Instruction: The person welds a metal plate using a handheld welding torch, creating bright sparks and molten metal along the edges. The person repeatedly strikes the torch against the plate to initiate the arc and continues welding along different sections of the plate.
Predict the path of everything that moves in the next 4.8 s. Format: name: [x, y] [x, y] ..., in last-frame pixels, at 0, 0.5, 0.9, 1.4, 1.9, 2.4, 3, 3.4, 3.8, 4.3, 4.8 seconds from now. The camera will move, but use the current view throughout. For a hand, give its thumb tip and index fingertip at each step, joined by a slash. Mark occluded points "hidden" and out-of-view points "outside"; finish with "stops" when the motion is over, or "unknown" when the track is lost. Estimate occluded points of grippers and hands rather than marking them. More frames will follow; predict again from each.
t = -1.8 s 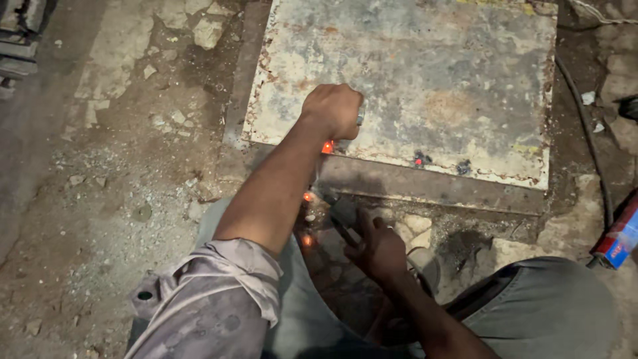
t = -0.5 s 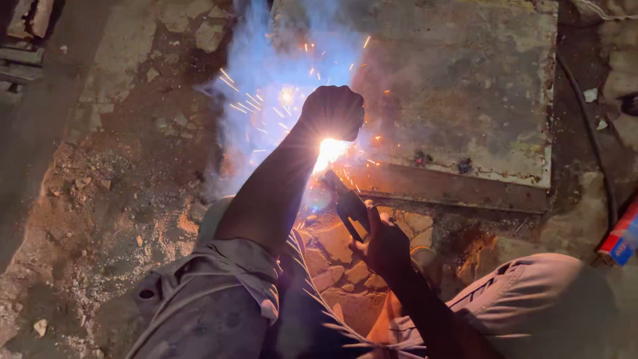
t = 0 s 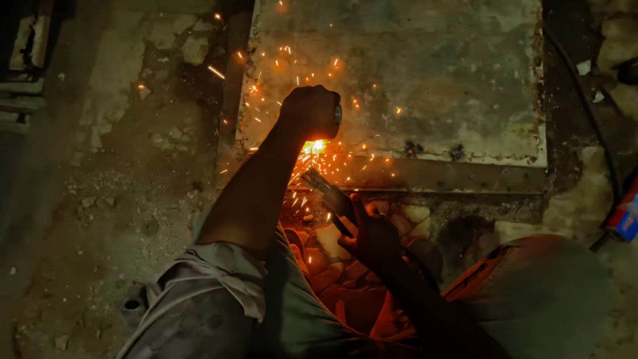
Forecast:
welding electrode holder with copper jaws: [336, 200] [339, 197] [342, 198] [359, 196] [377, 194] [340, 200] stops
right hand: [341, 238]/[355, 195] [344, 231]/[359, 192] [340, 232]/[361, 191] [339, 224]/[355, 200] [358, 214]/[370, 206] [342, 234]/[360, 197] [339, 238]/[363, 198] [338, 237]/[365, 195] [338, 237]/[362, 194] [339, 232]/[352, 199] [340, 232]/[354, 206]

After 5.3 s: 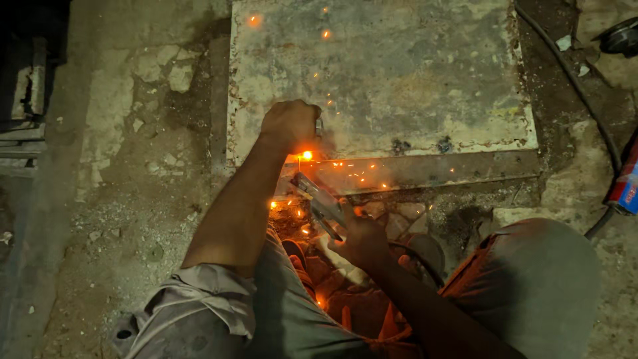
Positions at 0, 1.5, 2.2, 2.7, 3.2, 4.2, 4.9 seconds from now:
welding electrode holder with copper jaws: [323, 204] [331, 202] [327, 200] [322, 203] [355, 189] [382, 156] [405, 131]
hammer with blue head: [319, 128] [336, 140] [330, 138] [326, 137] [302, 121] [293, 163] [238, 115]
left hand: [317, 138]/[311, 124] [319, 160]/[325, 142] [317, 144]/[322, 139] [317, 148]/[319, 133] [304, 134]/[293, 121] [311, 181]/[304, 172] [280, 139]/[282, 139]
right hand: [329, 241]/[342, 199] [337, 237]/[351, 198] [329, 239]/[344, 199] [329, 239]/[339, 202] [354, 226]/[374, 195] [363, 195]/[391, 163] [382, 172]/[409, 150]

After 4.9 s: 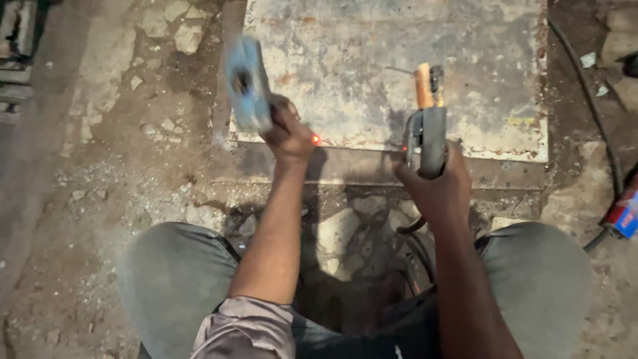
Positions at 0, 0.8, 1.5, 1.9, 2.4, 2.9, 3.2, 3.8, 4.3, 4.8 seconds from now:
welding electrode holder with copper jaws: [430, 128] [432, 135] [427, 133] [483, 127] [619, 187] [582, 214] [565, 199] [559, 197] [562, 203] [570, 205]
hammer with blue head: [251, 88] [317, 157] [314, 151] [349, 102] [438, 3] [511, 53] [516, 81] [520, 110] [526, 117] [538, 113]
left hand: [293, 119]/[294, 120] [314, 157]/[306, 165] [317, 159]/[312, 168] [351, 113]/[337, 130] outside [525, 72]/[518, 34] [528, 104]/[516, 68] [521, 127]/[516, 94] [525, 131]/[515, 95] [531, 144]/[522, 88]
right hand: [399, 168]/[430, 147] [403, 174]/[431, 152] [400, 168]/[425, 149] [448, 157]/[473, 140] [563, 194]/[585, 194] [546, 217]/[563, 222] [530, 210]/[561, 212] [522, 210]/[565, 211] [526, 213]/[561, 214] [529, 213]/[563, 215]

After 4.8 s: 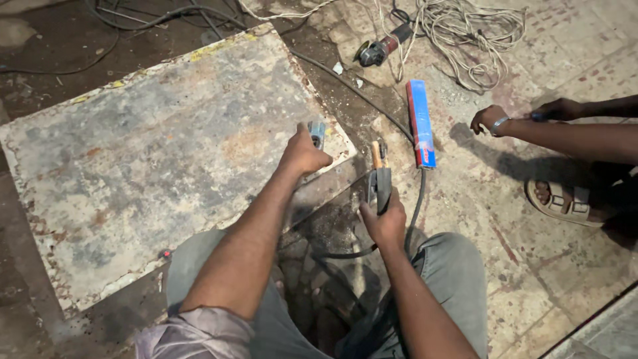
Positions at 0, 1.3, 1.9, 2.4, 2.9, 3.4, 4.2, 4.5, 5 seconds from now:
left hand: [327, 159]/[297, 122] [329, 154]/[304, 122] [315, 149]/[313, 132] [318, 151]/[301, 126] [321, 150]/[301, 123] [321, 149]/[315, 125] [324, 152]/[301, 123] stops

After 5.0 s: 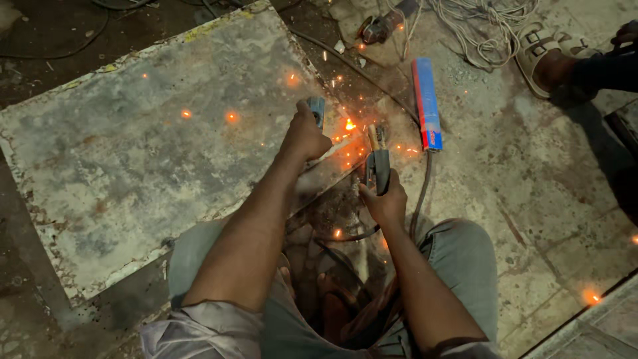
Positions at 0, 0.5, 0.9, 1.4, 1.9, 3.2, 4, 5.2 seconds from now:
welding electrode holder with copper jaws: [379, 163] [373, 165] [378, 161] [374, 162] [392, 156] [373, 167] stops
left hand: [324, 140]/[301, 103] [322, 137]/[304, 108] [323, 139]/[300, 104] [322, 136]/[307, 106] [322, 140]/[303, 108] [319, 141]/[325, 112] [324, 139]/[306, 106] [322, 140]/[307, 106]
right hand: [360, 186]/[382, 173] [357, 190]/[379, 176] [360, 185]/[380, 173] [358, 191]/[379, 172] [369, 184]/[399, 164] [358, 189]/[378, 175] [358, 191]/[386, 163] [355, 193]/[381, 169]

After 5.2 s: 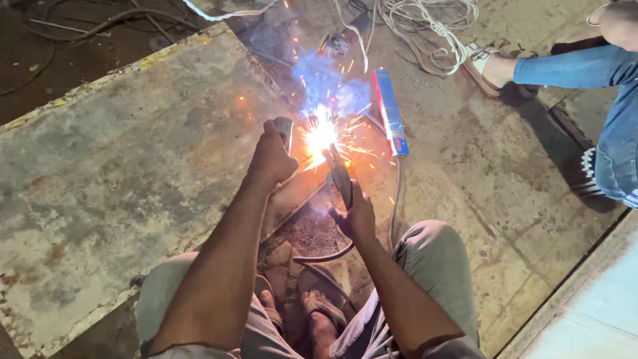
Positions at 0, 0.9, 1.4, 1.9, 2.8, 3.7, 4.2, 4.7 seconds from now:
left hand: [289, 158]/[270, 126] [290, 158]/[266, 124] [289, 160]/[266, 124] [288, 159]/[271, 129] [293, 158]/[280, 132] [288, 159]/[279, 134] [292, 157]/[288, 135] [289, 162]/[276, 133]

